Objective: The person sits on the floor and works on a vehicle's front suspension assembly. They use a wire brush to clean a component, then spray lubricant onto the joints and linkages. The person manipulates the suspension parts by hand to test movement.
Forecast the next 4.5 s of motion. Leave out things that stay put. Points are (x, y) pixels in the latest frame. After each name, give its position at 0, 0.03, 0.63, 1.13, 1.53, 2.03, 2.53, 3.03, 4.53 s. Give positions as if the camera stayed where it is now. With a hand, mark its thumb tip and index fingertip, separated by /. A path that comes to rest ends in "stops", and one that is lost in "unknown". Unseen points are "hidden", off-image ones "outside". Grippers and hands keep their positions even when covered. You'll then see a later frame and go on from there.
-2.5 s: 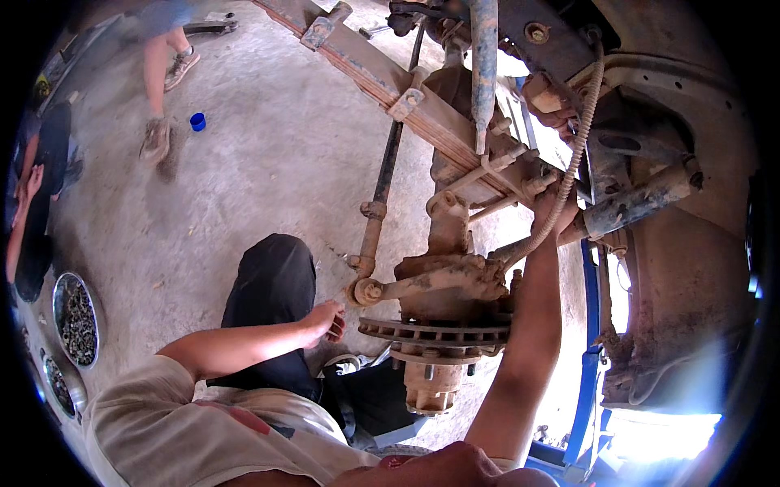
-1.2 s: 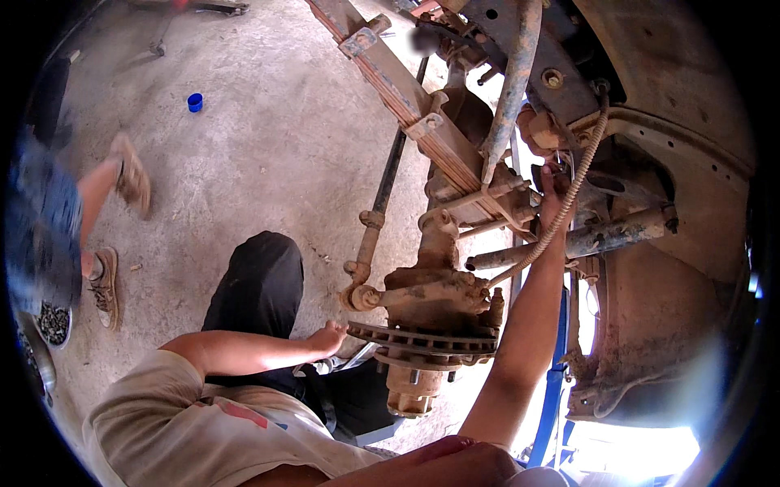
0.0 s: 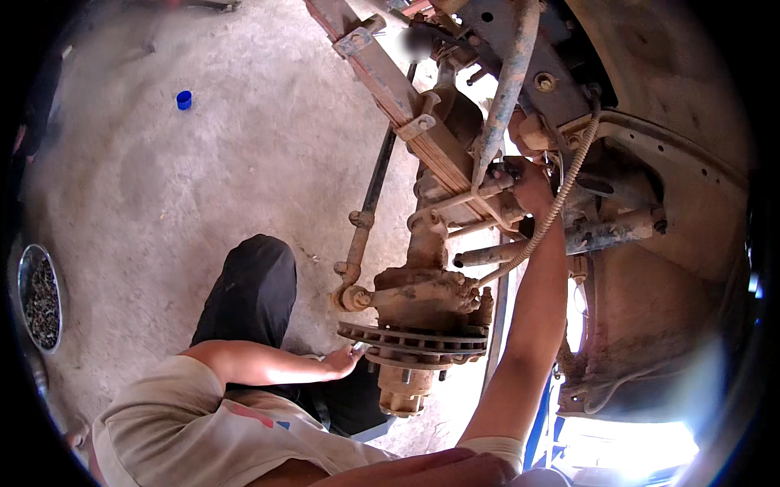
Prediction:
wire cup brush: (512, 168) (512, 170) (525, 166) (511, 149) (506, 140) (499, 137) (503, 139) hidden hidden
left hand: (362, 350)/(351, 352) (362, 351)/(351, 354) (363, 354)/(354, 358) (351, 351)/(346, 354) (346, 344)/(344, 347) (349, 345)/(342, 355) (334, 332)/(332, 341) (324, 335)/(316, 335) (313, 351)/(304, 337)
right hand: (498, 172)/(507, 164) (498, 173)/(508, 165) (514, 163)/(531, 152) (493, 149)/(501, 135) (488, 148)/(496, 134) (484, 139)/(493, 127) (489, 145)/(496, 131) (490, 137)/(492, 125) (482, 137)/(480, 121)

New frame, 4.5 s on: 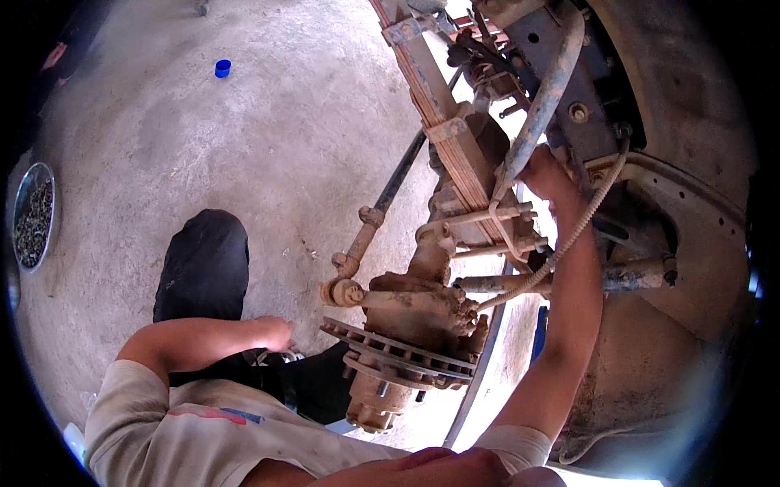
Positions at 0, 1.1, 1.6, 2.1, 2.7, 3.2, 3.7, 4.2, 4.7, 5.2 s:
left hand: (292, 346)/(287, 331) (283, 348)/(282, 339) (285, 352)/(282, 341) stops
right hand: (509, 160)/(510, 144) (515, 169)/(512, 158) (516, 158)/(515, 149) (519, 175)/(517, 160) (516, 174)/(516, 159) (513, 163)/(513, 151) (511, 169)/(513, 156) (513, 169)/(514, 156) stops

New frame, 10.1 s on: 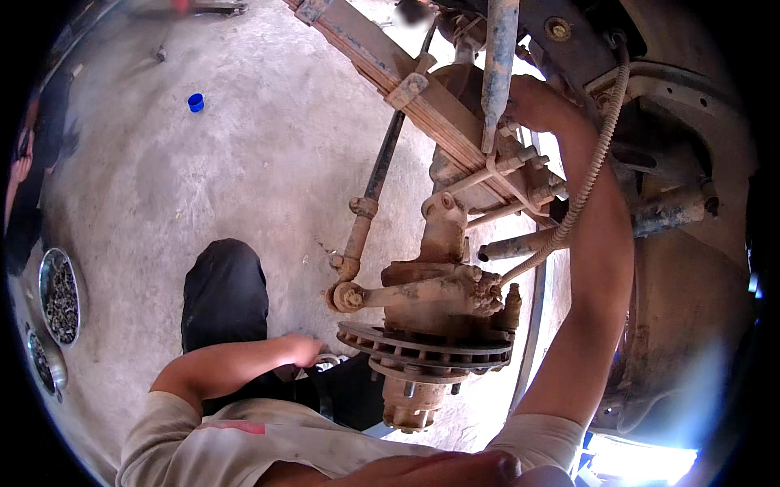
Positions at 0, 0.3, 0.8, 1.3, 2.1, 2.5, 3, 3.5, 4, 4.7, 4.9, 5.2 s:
wire cup brush: hidden hidden hidden hidden (499, 102) (504, 98) (499, 110) (500, 109) (497, 93) (541, 127) (538, 135) (530, 128)
right hand: (495, 110)/(499, 94) (486, 106)/(490, 92) (494, 107)/(495, 94) (489, 116)/(494, 94) (491, 103)/(494, 88) (495, 111)/(494, 96) (487, 123)/(487, 103) (491, 115)/(490, 101) (488, 105)/(491, 93) (539, 113)/(546, 110) (539, 120)/(545, 122) (525, 118)/(538, 120)

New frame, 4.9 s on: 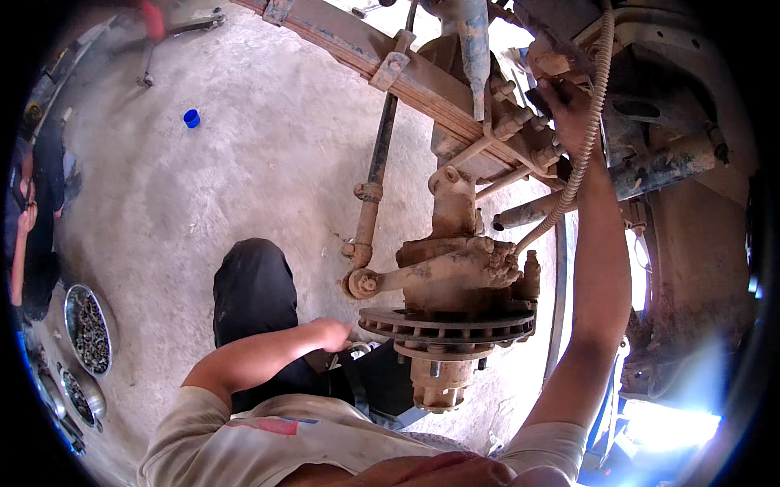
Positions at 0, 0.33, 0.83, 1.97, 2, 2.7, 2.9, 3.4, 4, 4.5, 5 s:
left hand: (349, 348)/(343, 335) (352, 349)/(348, 334) (357, 353)/(353, 336) (361, 354)/(356, 340) (361, 353)/(356, 339) (358, 356)/(355, 340) (355, 357)/(352, 341) (355, 364)/(354, 345) (357, 367)/(355, 350) (351, 362)/(349, 344) (350, 366)/(348, 346)
right hand: (540, 82)/(547, 83) (524, 81)/(540, 82) (537, 76)/(542, 84) (531, 88)/(542, 85) (529, 86)/(539, 81) (524, 106)/(530, 83) (529, 104)/(539, 87) (528, 100)/(537, 74) (532, 97)/(540, 74) (522, 107)/(530, 91) (525, 101)/(535, 84)

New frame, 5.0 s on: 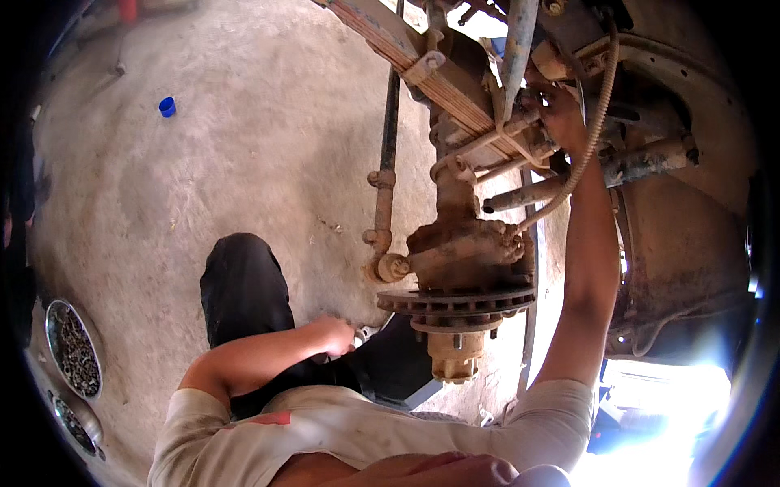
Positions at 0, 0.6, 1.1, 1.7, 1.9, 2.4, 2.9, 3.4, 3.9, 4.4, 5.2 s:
wire cup brush: (531, 97) (535, 99) (601, 206) (572, 294) (569, 297) (557, 309) (548, 317) (547, 318) (548, 316) (547, 313) (546, 309)
left hand: (354, 351)/(348, 332) (352, 344)/(346, 329) (350, 349)/(347, 330) (329, 344)/(331, 327) (331, 344)/(332, 327) (486, 392)/(510, 374) (523, 389)/(546, 374) (525, 391)/(543, 376) (524, 386)/(541, 373) (520, 384)/(536, 369) (526, 381)/(541, 368)
right hand: (525, 100)/(533, 85) (525, 107)/(530, 86) (605, 219)/(612, 196) (581, 353)/(594, 268) (579, 352)/(585, 263) (540, 389)/(582, 292) (535, 386)/(570, 289) (537, 383)/(564, 287) (537, 381)/(564, 285) (535, 382)/(561, 283) (543, 365)/(560, 282)

